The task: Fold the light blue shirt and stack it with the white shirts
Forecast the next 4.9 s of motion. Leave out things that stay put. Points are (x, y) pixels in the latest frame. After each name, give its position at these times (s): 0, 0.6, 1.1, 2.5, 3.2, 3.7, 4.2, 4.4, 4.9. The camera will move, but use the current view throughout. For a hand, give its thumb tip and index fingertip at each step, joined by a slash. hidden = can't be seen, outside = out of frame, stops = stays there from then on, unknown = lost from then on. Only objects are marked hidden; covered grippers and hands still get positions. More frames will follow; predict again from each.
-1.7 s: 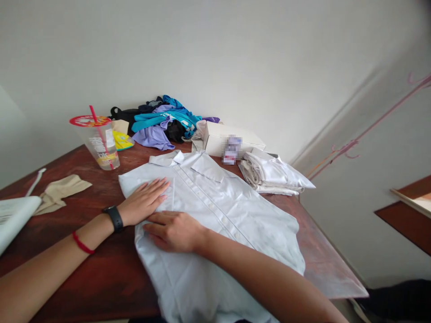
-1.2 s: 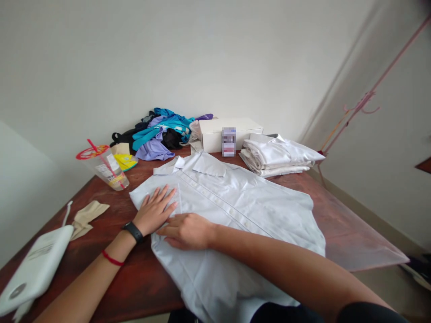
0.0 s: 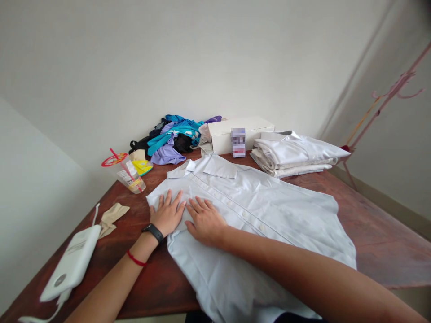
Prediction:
light blue button-up shirt: (242, 226) (238, 221) (236, 224) (251, 246) (249, 240) (253, 219) (258, 229) stops
left hand: (184, 203)/(181, 192) (185, 202)/(189, 191) (184, 201)/(187, 191) outside (175, 245)/(188, 216) (157, 202)/(167, 199) (163, 215)/(159, 223) (168, 213)/(163, 224) (171, 209)/(166, 218)
right hand: (186, 223)/(186, 204) (184, 225)/(186, 205) (187, 234)/(187, 211) (305, 242)/(295, 234) outside (350, 292)/(340, 286) (361, 264)/(359, 276) (357, 260)/(369, 285) (354, 264)/(391, 288)

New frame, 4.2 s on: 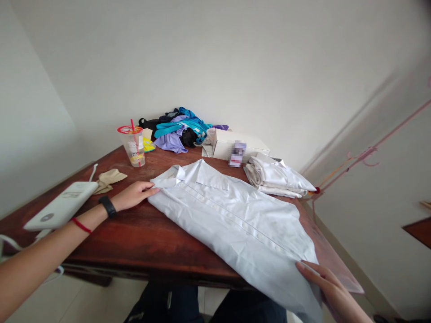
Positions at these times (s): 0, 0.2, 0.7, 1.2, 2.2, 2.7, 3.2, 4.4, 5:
light blue button-up shirt: (234, 224) (234, 223) (235, 223) (234, 219) (232, 216) (235, 217) (237, 218) (231, 216) (224, 211)
left hand: (160, 190)/(153, 197) (165, 189)/(156, 198) (168, 187)/(160, 195) (165, 195)/(160, 192) (160, 186)/(163, 186) (158, 185)/(161, 184) (165, 185)/(165, 176) (201, 204)/(202, 200) (230, 215)/(230, 207)
right hand: (299, 260)/(295, 271) (297, 256)/(299, 276) (294, 260)/(312, 282) (245, 235)/(241, 227) (172, 194)/(176, 199) (176, 187)/(180, 192) (178, 189)/(181, 191) (258, 249)/(268, 259) (291, 261)/(299, 272)

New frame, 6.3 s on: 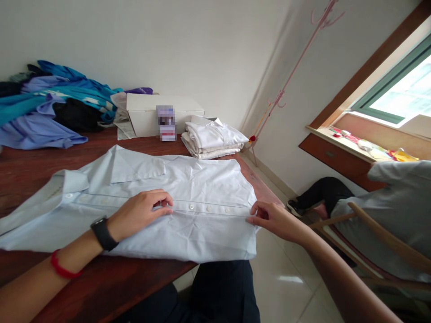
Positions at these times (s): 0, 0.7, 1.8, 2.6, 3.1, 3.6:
light blue button-up shirt: (155, 205) (168, 207) (165, 212) (171, 213) (173, 204) (144, 230)
left hand: (174, 209)/(171, 208) (171, 213)/(173, 202) (97, 226)/(103, 199) (29, 228)/(46, 214) (49, 217)/(23, 195) outside
right hand: (249, 219)/(254, 221) (248, 222)/(253, 221) (178, 268)/(172, 235) (248, 246)/(248, 240) unknown

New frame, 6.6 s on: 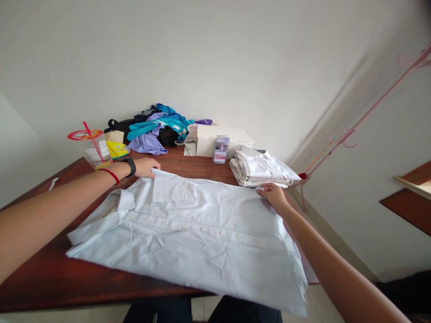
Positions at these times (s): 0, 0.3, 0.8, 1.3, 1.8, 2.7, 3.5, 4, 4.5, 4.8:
light blue button-up shirt: (195, 231) (194, 230) (191, 230) (188, 235) (193, 241) (191, 236) (194, 244) (187, 241) (192, 241) (192, 241)
left hand: (156, 178)/(156, 175) (153, 176)/(150, 174) (150, 172)/(147, 173) (134, 193)/(137, 191) (124, 200)/(132, 197) (173, 203)/(191, 199) (150, 212)/(158, 201) (128, 197)/(119, 209) (121, 191)/(118, 204) (116, 192)/(118, 202)
right hand: (257, 190)/(259, 187) (260, 194)/(257, 192) (268, 184)/(270, 185) (277, 219)/(268, 214) (284, 231)/(275, 223) (273, 228)/(265, 224) (259, 237)/(256, 233) (134, 219)/(124, 206) (139, 206)/(130, 195) (139, 204)/(131, 191)

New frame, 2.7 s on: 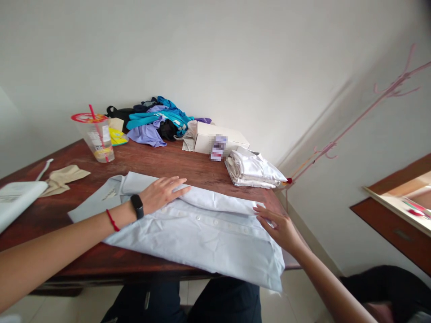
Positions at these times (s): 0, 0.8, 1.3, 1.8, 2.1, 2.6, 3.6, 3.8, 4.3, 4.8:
light blue button-up shirt: (187, 223) (190, 229) (184, 225) (188, 226) (188, 226) (187, 226) (185, 223) (189, 223) (193, 226) (197, 227)
left hand: (172, 192)/(189, 189) (150, 197)/(157, 189) (128, 182)/(118, 193) (122, 176)/(118, 189) (119, 176)/(119, 186) (123, 180)/(117, 175) (118, 187)/(110, 191) (117, 186)/(109, 191) (116, 183)/(112, 191) (128, 188)/(124, 187)
right hand: (260, 219)/(254, 215) (248, 225)/(245, 223) (136, 202)/(126, 189) (138, 192)/(130, 181) (139, 190)/(131, 177) (136, 191)/(131, 174) (130, 195)/(130, 192) (131, 195)/(130, 193) (131, 196)/(124, 191) (130, 201)/(130, 195)

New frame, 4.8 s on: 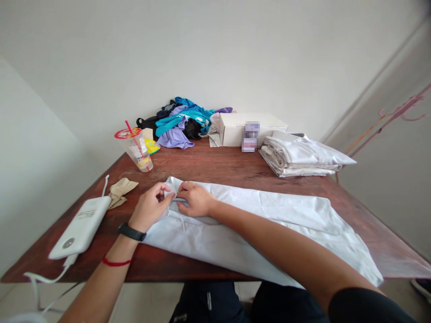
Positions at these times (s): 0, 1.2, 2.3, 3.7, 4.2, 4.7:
light blue button-up shirt: (249, 229) (231, 225) (220, 223) (229, 221) stops
left hand: (173, 194)/(169, 193) (196, 204)/(210, 193) (261, 227)/(260, 204) (222, 194)/(224, 181) (222, 194)/(223, 181) (223, 194)/(219, 181)
right hand: (177, 206)/(175, 200) (327, 225)/(316, 222) (322, 256)/(305, 229) (296, 207)/(300, 195) (276, 200)/(282, 187) (263, 198)/(269, 183)

